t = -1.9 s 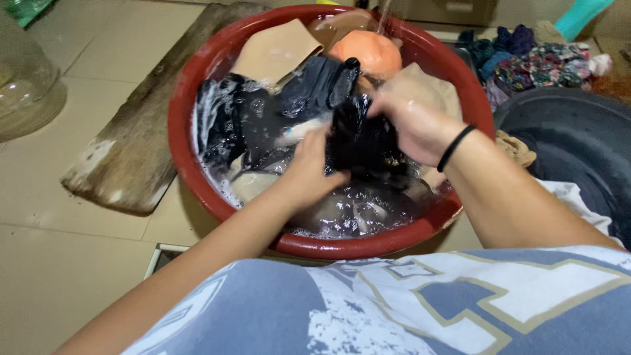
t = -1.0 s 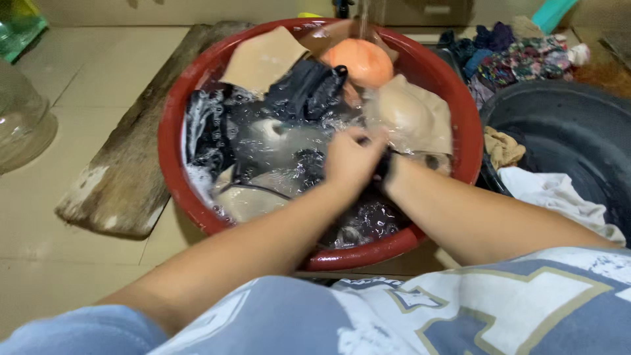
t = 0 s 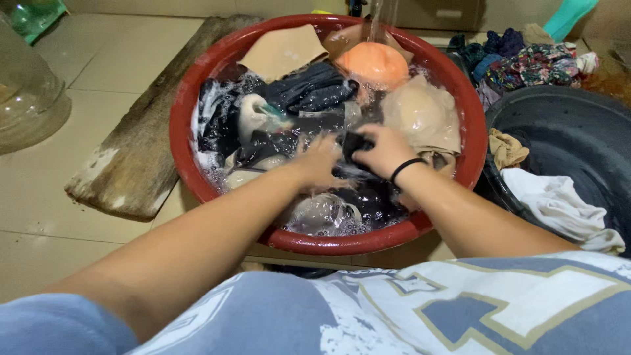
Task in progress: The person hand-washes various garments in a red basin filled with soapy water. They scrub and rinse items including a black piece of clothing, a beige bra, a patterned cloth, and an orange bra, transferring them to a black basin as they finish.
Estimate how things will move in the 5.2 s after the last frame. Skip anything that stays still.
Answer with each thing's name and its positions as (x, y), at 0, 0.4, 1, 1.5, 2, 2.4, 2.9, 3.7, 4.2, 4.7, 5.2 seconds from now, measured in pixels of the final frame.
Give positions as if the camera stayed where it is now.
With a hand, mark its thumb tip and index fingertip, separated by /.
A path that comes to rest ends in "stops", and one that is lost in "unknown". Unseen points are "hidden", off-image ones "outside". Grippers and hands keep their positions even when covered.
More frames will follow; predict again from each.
black garment: (355, 150) (350, 123) (349, 160) (340, 152) (372, 117) (341, 167) (346, 149) (379, 97) (401, 85) (380, 101) (353, 107)
left hand: (352, 187)/(342, 150) (338, 157)/(330, 127) (331, 170)/(326, 152) (337, 168)/(346, 125) (364, 169)/(356, 87) (309, 170)/(315, 153) (318, 171)/(333, 124) (362, 142)/(345, 73) (379, 83)/(377, 52) (334, 81)/(390, 109) (336, 61)/(347, 74)
right hand: (358, 159)/(358, 135) (361, 113)/(373, 93) (355, 133)/(360, 126) (351, 160)/(348, 156) (412, 76)/(414, 80) (357, 164)/(364, 158) (355, 125)/(372, 115) (428, 38)/(386, 53) (400, 81)/(364, 90) (374, 74)/(393, 60) (378, 66)/(364, 69)

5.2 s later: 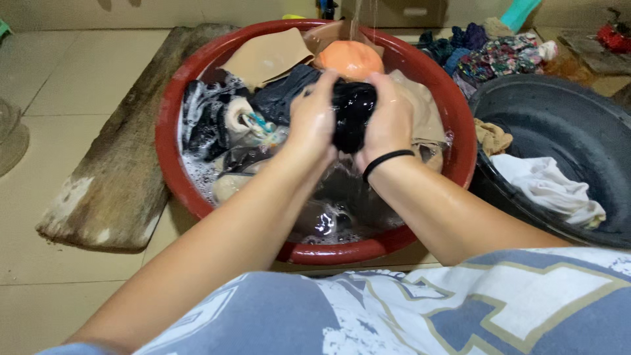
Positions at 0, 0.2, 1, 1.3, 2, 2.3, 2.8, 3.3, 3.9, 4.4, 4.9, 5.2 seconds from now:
black garment: (353, 113) (360, 121) (415, 122) (514, 99) (517, 111) (505, 119) (514, 124) stops
beige underwear: (233, 184) (233, 184) (233, 184) (233, 184) (233, 184) (233, 184) (233, 184) (233, 184) (296, 187) (346, 148) (363, 187) (365, 175)
left hand: (331, 70)/(341, 82) (360, 88)/(354, 98) (417, 101)/(397, 110) (534, 107)/(499, 100) (540, 119)/(528, 110) (542, 134)/(531, 128) (541, 141)/(538, 135) (383, 153)/(389, 133) (287, 174)/(292, 155) (304, 156)/(298, 153) (389, 153)/(392, 146) (384, 147)/(371, 152)
right hand: (377, 73)/(362, 76) (361, 94)/(346, 90) (464, 86)/(408, 92) (567, 85)/(512, 89) (555, 98)/(543, 94) (534, 114)/(532, 109) (569, 110)/(568, 98) (524, 100)/(521, 91) (327, 206)/(327, 185) (379, 103)/(355, 112) (371, 134)/(361, 142) (354, 138)/(344, 145)

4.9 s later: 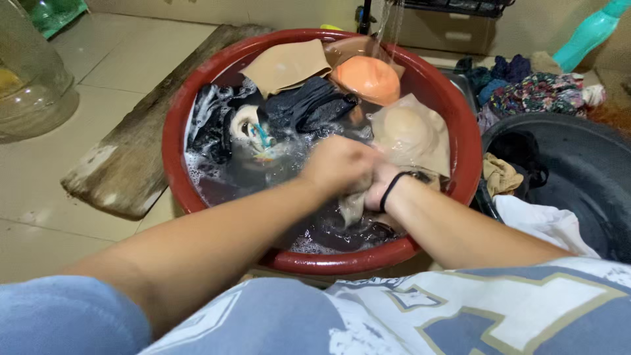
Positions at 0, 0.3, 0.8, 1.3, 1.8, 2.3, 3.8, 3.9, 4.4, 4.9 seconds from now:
beige underwear: (357, 197) (361, 186) (382, 146) (347, 181) (347, 169) (363, 155) (346, 180) (347, 166) (349, 172) (334, 154)
left hand: (369, 164)/(376, 158) (368, 158)/(359, 162) (326, 151)/(310, 148) (360, 140)/(357, 143) (322, 138)/(317, 146) (316, 163)/(316, 143) (350, 140)/(351, 135) (316, 131)/(311, 141) (313, 166)/(305, 153) (292, 160)/(301, 146)
right hand: (371, 146)/(360, 152) (353, 147)/(340, 152) (394, 118)/(381, 126) (351, 132)/(338, 137) (347, 158)/(342, 163) (368, 125)/(360, 136) (344, 141)/(345, 148) (343, 135)/(341, 154) (366, 157)/(361, 145) (371, 175)/(366, 161)

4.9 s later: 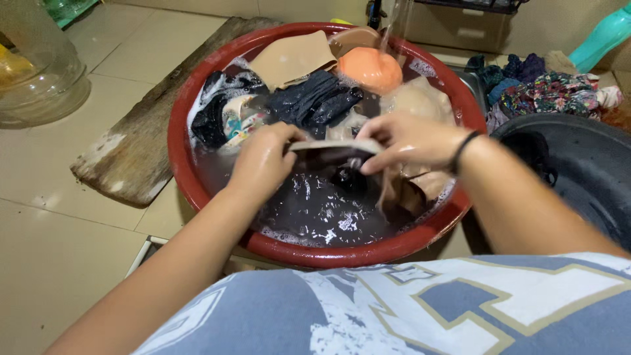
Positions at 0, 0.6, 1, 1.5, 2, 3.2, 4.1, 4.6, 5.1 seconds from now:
beige underwear: (337, 150) (343, 171) (351, 127) (344, 166) (340, 142) (347, 143) (353, 148) (352, 148) (396, 92)
left hand: (292, 153)/(302, 140) (312, 187)/(320, 181) (265, 130)/(278, 121) (322, 170)/(324, 164) (331, 112)/(332, 112) (322, 159)/(319, 139) (339, 167)/(325, 119) (361, 192)/(340, 115) (387, 106)/(399, 60)
right hand: (372, 170)/(367, 156) (364, 183)/(363, 173) (429, 115)/(419, 101) (372, 170)/(375, 170) (342, 130)/(343, 123) (342, 99)/(345, 99) (345, 104)/(347, 101) (360, 115)/(348, 120) (396, 111)/(367, 119)

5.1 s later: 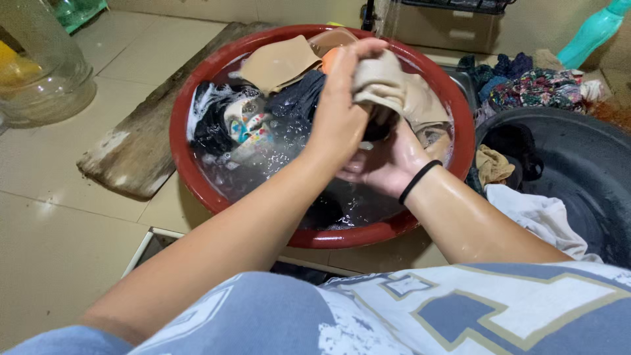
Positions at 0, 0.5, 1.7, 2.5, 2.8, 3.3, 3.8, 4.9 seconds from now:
beige underwear: (381, 87) (380, 124) (359, 150) (371, 136) (409, 149) (562, 128) (531, 137) (511, 147)
beige underwear with dark trim: hidden hidden (354, 121) (354, 121) (354, 121) (354, 121) (354, 121) (350, 145)
left hand: (371, 99)/(381, 55) (337, 84)/(382, 118) (377, 167)/(365, 152) (351, 99)/(360, 131) (384, 112)/(386, 160) (490, 118)/(492, 129) (463, 150)/(460, 145) (333, 160)/(338, 140)
right hand: (382, 105)/(355, 113) (389, 96)/(392, 98) (356, 140)/(343, 142) (395, 114)/(356, 118) (430, 118)/(387, 124) (596, 94)/(549, 98) (544, 127)/(541, 129) (442, 132)/(440, 113)

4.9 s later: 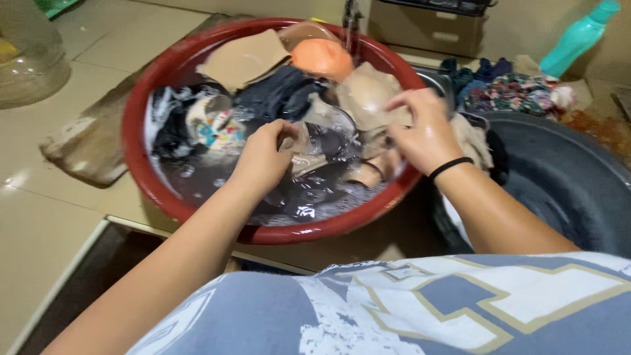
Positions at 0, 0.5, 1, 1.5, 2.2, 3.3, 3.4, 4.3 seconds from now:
beige underwear with dark trim: (320, 143) (291, 158) (363, 145) (321, 181) (337, 187) (317, 164) (309, 160) (348, 157)
left hand: (286, 152)/(293, 134) (236, 166)/(243, 139) (313, 128)/(323, 119) (309, 128)/(305, 131) (320, 138)/(322, 136) (271, 120)/(255, 124) (274, 122)/(260, 118) (331, 152)/(328, 156)
right hand: (393, 130)/(391, 111) (309, 161)/(305, 152) (315, 116)/(306, 117) (305, 122)/(294, 133) (317, 116)/(295, 128) (332, 165)/(336, 159) (323, 169)/(328, 153) (317, 135)/(305, 132)

